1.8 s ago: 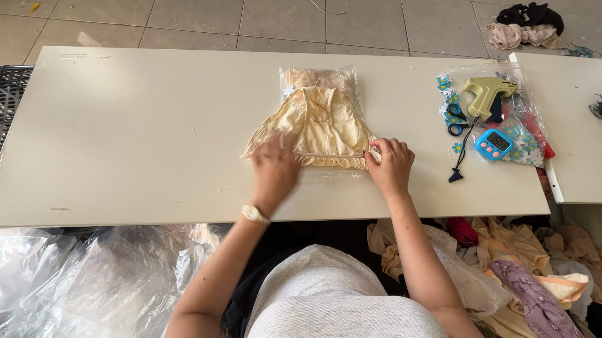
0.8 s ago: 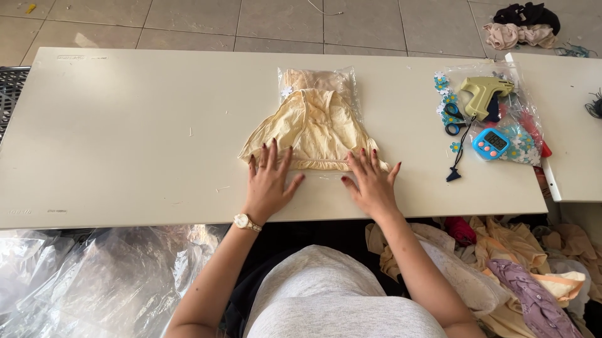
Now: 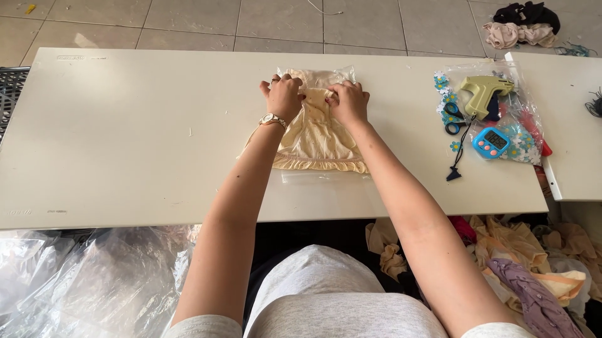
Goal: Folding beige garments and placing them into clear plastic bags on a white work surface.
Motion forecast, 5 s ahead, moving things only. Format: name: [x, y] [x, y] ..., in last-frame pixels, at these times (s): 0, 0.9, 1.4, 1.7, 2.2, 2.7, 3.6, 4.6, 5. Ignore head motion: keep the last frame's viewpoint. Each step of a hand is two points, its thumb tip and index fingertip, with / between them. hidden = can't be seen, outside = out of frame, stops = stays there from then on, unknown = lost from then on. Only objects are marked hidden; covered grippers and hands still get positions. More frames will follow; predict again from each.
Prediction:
pale yellow underwear with gathered waistband: [312, 132] [313, 142] [310, 137] [310, 138] [310, 139] [313, 143] [312, 145] stops
left hand: [300, 98]/[300, 89] [316, 132]/[301, 111] [313, 132]/[316, 118] [322, 135]/[319, 123] [323, 145]/[317, 122] [318, 141]/[315, 132] [297, 134]/[300, 131] [309, 133]/[308, 110] [315, 136]/[306, 117]
right hand: [329, 101]/[329, 91] [335, 124]/[333, 120] [327, 105]/[325, 101] [324, 112]/[319, 98] [316, 113]/[319, 111] [328, 128]/[312, 122] [330, 138]/[314, 131] [317, 130]/[322, 115] [314, 137]/[324, 117]

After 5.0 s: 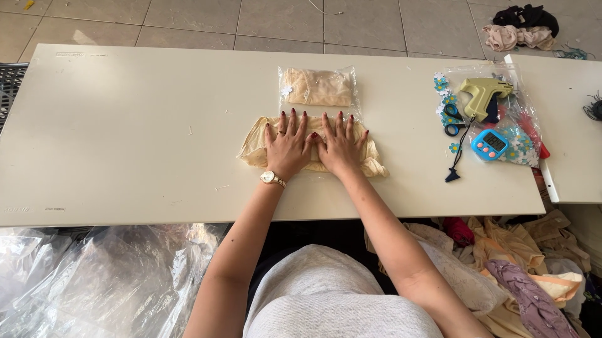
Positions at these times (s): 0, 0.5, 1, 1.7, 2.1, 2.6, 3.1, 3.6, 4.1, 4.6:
pale yellow underwear with gathered waistband: [312, 146] [305, 143] [304, 139] [305, 145] [303, 148] [298, 144] [296, 142] [298, 140] [298, 140] [315, 163]
left hand: [314, 134]/[306, 115] [308, 135]/[314, 114] [302, 165]/[307, 149] [328, 199]/[326, 198] [294, 167]/[300, 175] [270, 139]/[270, 147] [263, 141]/[252, 132] [298, 183]/[302, 167] [298, 172]/[301, 166] [295, 185]/[304, 180]
right hand: [313, 135]/[324, 115] [354, 155]/[353, 142] [371, 156]/[359, 143] [362, 163]/[363, 163] [353, 146]/[350, 143] [315, 122]/[311, 114] [308, 126]/[311, 112] [341, 163]/[334, 152] [326, 170]/[329, 150] [345, 184]/[344, 176]

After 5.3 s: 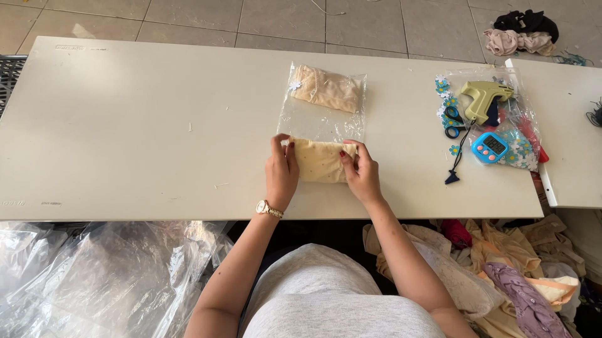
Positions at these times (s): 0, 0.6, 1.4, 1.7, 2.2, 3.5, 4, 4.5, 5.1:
pale yellow underwear with gathered waistband: [319, 161] [315, 157] [315, 157] [314, 157] [317, 156] [358, 167] [382, 168] [361, 177] [342, 174]
clear plastic zip bag with beige garment: [322, 122] [322, 122] [322, 122] [322, 122] [322, 122] [322, 122] [322, 122] [327, 121] [334, 107]
left hand: [290, 146]/[289, 141] [292, 136]/[279, 126] [317, 165]/[307, 141] [313, 157]/[307, 140] [299, 149]/[282, 142] [340, 177]/[329, 161] [304, 181]/[308, 168] [301, 170]/[310, 165] [320, 148]/[323, 145]
right hand: [345, 154]/[346, 146] [335, 150]/[347, 137] [312, 169]/[310, 143] [308, 164]/[310, 141] [370, 145]/[379, 124] [360, 160]/[351, 155] [385, 160]/[376, 155] [367, 171]/[356, 167] [348, 166]/[338, 165]

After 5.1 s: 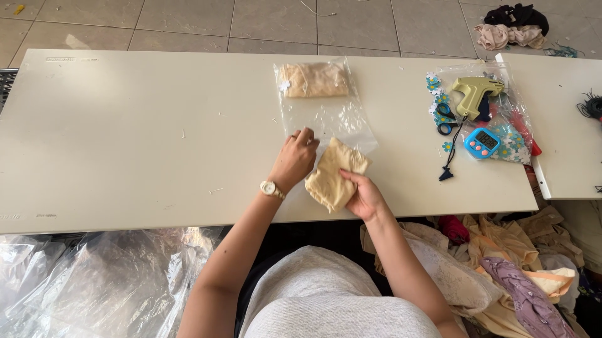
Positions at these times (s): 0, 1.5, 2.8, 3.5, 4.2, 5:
pale yellow underwear with gathered waistband: [336, 175] [331, 114] [317, 105] [314, 98] stops
clear plastic zip bag with beige garment: [324, 108] [316, 92] [313, 101] [313, 101] [315, 101] [326, 102]
left hand: [313, 149]/[316, 147] [316, 141]/[335, 128] [324, 146]/[330, 142] [324, 146]/[331, 141] [322, 145]/[328, 146] [317, 156]/[326, 137]
right hand: [341, 167]/[332, 165] [336, 115]/[330, 113] [310, 129]/[310, 124] [305, 123]/[302, 99] [316, 135]/[307, 111] [399, 191]/[395, 176]

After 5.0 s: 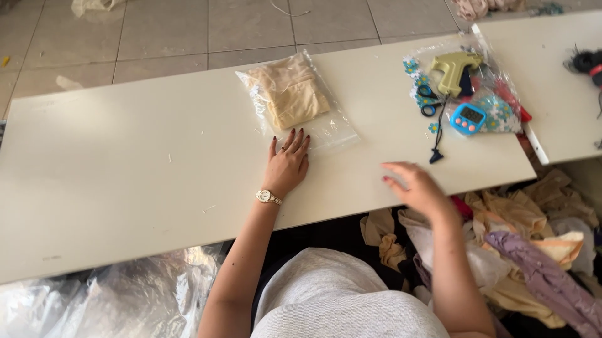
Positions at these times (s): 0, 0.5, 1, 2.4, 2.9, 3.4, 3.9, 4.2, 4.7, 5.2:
beige seamless underwear with blue flower tag: [378, 227] [378, 227] [381, 226] [386, 152] [334, 74] [318, 169] [310, 178] [319, 173] [334, 180] [333, 134]
left hand: [303, 158]/[309, 139] [310, 156]/[315, 137] [306, 156]/[312, 138] [320, 160]/[323, 131] [263, 93]/[275, 86] [278, 156]/[273, 144] [259, 151]/[257, 155] [276, 170]/[265, 158] [296, 170]/[293, 137] [257, 137]/[270, 122]
right hand: [388, 181]/[382, 167] [444, 206]/[449, 217] [395, 220]/[407, 218] [397, 91]/[384, 77] [398, 40]/[388, 19] [379, 148]/[371, 141] [304, 163]/[294, 156] [293, 211]/[296, 162] [328, 167]/[310, 159] [406, 87]/[406, 79]

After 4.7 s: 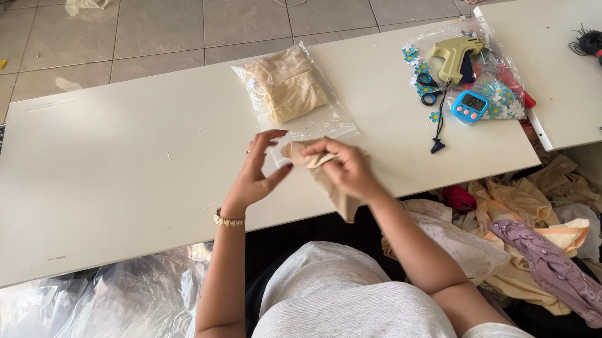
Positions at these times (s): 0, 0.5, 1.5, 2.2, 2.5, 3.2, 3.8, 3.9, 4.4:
beige seamless underwear with blue flower tag: [329, 174] [327, 127] [293, 141] [292, 63] [295, 111] [300, 149] stops
left hand: [290, 165]/[286, 131] [250, 133]/[262, 117] [259, 151]/[256, 141] [182, 70]/[180, 53] [219, 155]/[211, 139] [247, 201]/[245, 180] [236, 188]/[240, 188] stops
right hand: [322, 160]/[304, 154] [399, 76]/[399, 68] [319, 157]/[318, 115] [398, 52]/[391, 16] [364, 135]/[362, 117] [359, 193]/[357, 169] [363, 183]/[362, 179] [364, 185]/[367, 183] [361, 186]/[361, 185]

